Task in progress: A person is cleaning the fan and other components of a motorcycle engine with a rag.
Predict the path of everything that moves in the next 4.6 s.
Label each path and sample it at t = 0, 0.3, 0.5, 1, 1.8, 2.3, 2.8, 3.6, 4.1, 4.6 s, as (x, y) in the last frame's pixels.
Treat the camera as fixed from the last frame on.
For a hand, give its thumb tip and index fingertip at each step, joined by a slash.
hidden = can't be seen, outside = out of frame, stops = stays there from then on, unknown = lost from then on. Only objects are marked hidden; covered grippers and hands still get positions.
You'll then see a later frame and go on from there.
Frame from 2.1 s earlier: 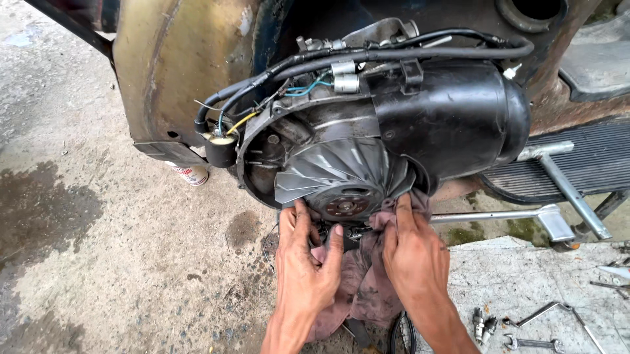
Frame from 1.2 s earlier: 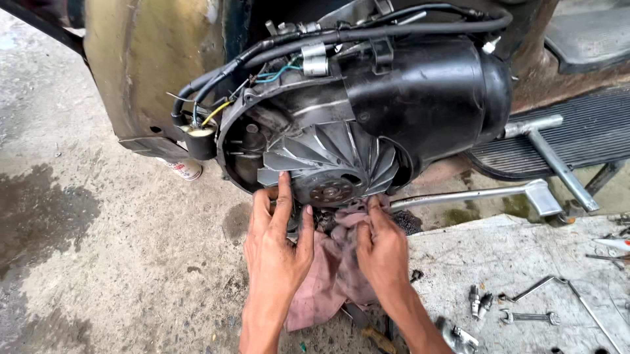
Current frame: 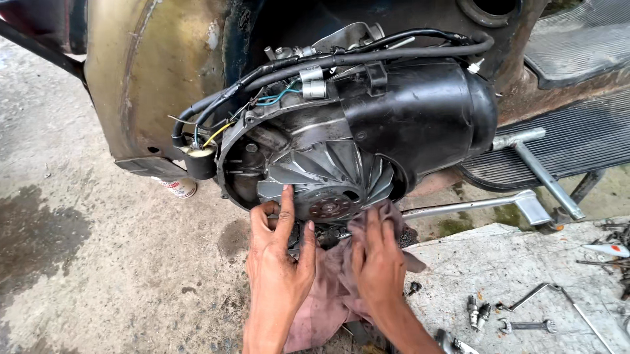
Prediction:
dirty pink rag: (335, 280) (338, 280) (353, 273) (338, 280) (343, 274) (343, 266) (356, 274) (352, 282) (337, 281) (360, 289)
left hand: (310, 227)/(289, 185) (306, 224)/(288, 182) (311, 227)/(291, 183) (312, 223)/(292, 179) (311, 232)/(276, 197) (305, 235)/(275, 199) (327, 216)/(280, 190) (318, 219)/(303, 182) (314, 214)/(287, 178) (302, 213)/(272, 188)
right hand: (365, 236)/(373, 207) (361, 261)/(355, 235) (389, 225)/(407, 189) (359, 233)/(370, 231) (362, 250)/(362, 236) (371, 222)/(370, 198) (381, 250)/(384, 213) (379, 263)/(372, 229) (367, 237)/(368, 224) (390, 247)/(382, 224)

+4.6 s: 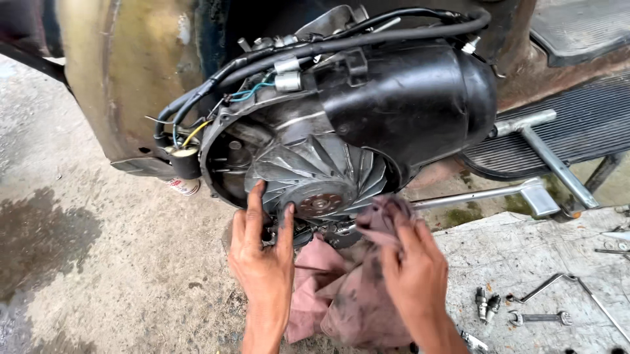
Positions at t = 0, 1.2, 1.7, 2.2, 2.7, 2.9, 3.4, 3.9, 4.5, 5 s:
dirty pink rag: (352, 285) (339, 283) (331, 276) (339, 268) (321, 271) (313, 264) (300, 269) (311, 276) (315, 272) (333, 267)
left hand: (288, 210)/(255, 185) (285, 236)/(226, 201) (284, 217)/(247, 175) (277, 230)/(235, 196) (278, 232)/(234, 198) (274, 232)/(234, 198) (274, 234)/(239, 202) (273, 235)/(241, 202) (278, 256)/(260, 223) (325, 266)/(325, 290)
right hand: (383, 242)/(375, 218) (365, 235)/(364, 201) (365, 237)/(369, 195) (367, 198)/(371, 185) (354, 228)/(351, 216) (341, 220)/(341, 196) (306, 216)/(305, 201) (327, 243)/(318, 227) (325, 247)/(316, 229) (347, 238)/(346, 211)

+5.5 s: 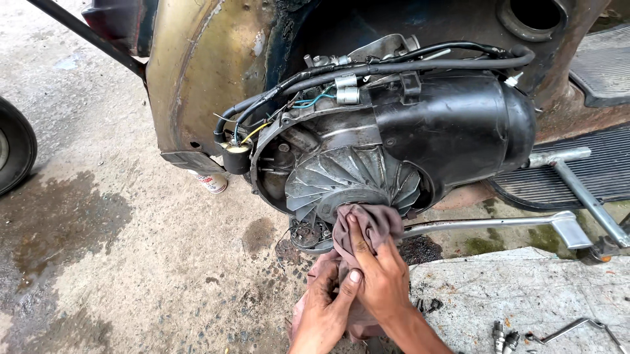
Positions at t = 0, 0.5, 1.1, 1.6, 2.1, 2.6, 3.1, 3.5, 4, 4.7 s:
dirty pink rag: (350, 258) (341, 276) (345, 256) (346, 241) (367, 230) (357, 222) (349, 228) (328, 288) (339, 288) (330, 281)
left hand: (354, 269)/(361, 254) (349, 286)/(356, 285) (341, 289)/(348, 287) (354, 300)/(360, 295) (352, 300)/(357, 291) (334, 294)/(343, 282) (331, 296)/(343, 281) (296, 302)/(307, 256) (332, 296)/(338, 299) (310, 296)/(311, 266)
right hand: (348, 256)/(352, 221) (364, 275)/(357, 264) (334, 243)/(342, 214) (335, 230)/(369, 201) (350, 214)/(444, 207) (338, 207)/(389, 170) (354, 215)/(354, 198) (367, 296)/(376, 266) (381, 270)/(421, 234) (357, 330)/(356, 301)

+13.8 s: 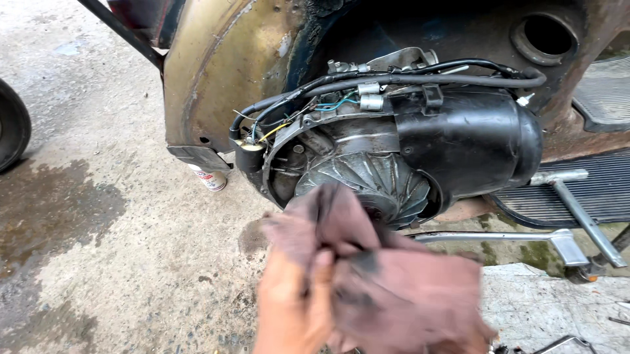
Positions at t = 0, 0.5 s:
dirty pink rag: (379, 275) (362, 234)
left hand: (322, 253)/(316, 220) (349, 250)/(353, 223)

